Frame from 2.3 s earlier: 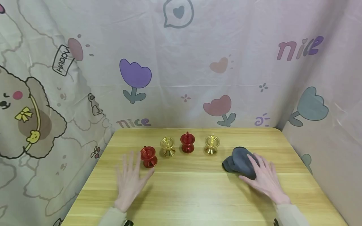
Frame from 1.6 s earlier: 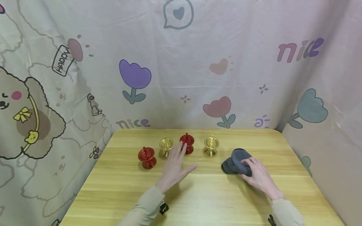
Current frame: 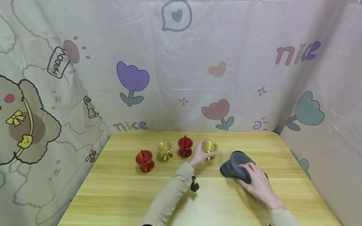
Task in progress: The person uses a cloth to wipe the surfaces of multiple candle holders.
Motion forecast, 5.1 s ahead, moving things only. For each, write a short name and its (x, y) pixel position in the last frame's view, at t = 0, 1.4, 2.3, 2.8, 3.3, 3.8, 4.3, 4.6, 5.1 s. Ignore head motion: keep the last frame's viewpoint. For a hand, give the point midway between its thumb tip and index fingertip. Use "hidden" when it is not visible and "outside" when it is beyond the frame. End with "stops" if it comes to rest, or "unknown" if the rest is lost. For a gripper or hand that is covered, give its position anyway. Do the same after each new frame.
gold candle holder: (209, 149) (192, 169) (194, 168) (196, 167) (194, 167) (194, 170) stops
dark gray cloth: (238, 166) (233, 168) (220, 171) (211, 172) (208, 175) stops
left hand: (208, 148) (189, 164) (194, 163) (197, 161) (197, 164) (200, 165) (199, 165) (200, 167) (201, 167)
right hand: (236, 175) (243, 164) (227, 159) (209, 161) (200, 167) (200, 165) (204, 160) (199, 167) (201, 164)

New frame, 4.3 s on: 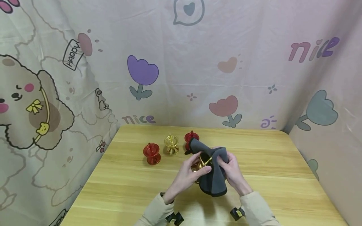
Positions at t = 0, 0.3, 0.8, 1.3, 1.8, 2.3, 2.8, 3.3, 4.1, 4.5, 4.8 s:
dark gray cloth: (214, 169) (214, 172) (214, 172) (212, 171) (207, 170) (211, 169) (213, 166) stops
left hand: (205, 160) (206, 162) (208, 162) (200, 158) (195, 156) (196, 158) (199, 163) (200, 167) stops
right hand: (211, 155) (206, 162) (207, 159) (208, 162) (201, 167) (208, 166) (211, 163) stops

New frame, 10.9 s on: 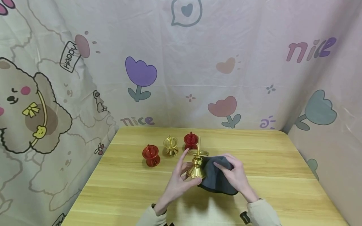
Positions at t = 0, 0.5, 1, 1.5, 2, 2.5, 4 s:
dark gray cloth: (217, 175) (210, 172) (211, 176) stops
right hand: (212, 162) (206, 166) (206, 168) (208, 168) stops

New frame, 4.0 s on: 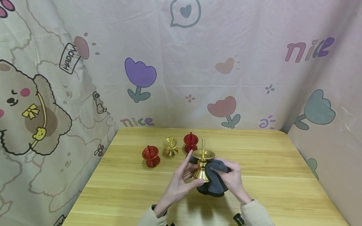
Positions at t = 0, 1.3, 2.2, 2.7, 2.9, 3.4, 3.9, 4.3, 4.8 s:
right hand: (208, 166) (209, 166) (207, 167) (207, 167) (206, 167) (202, 174) (204, 171) stops

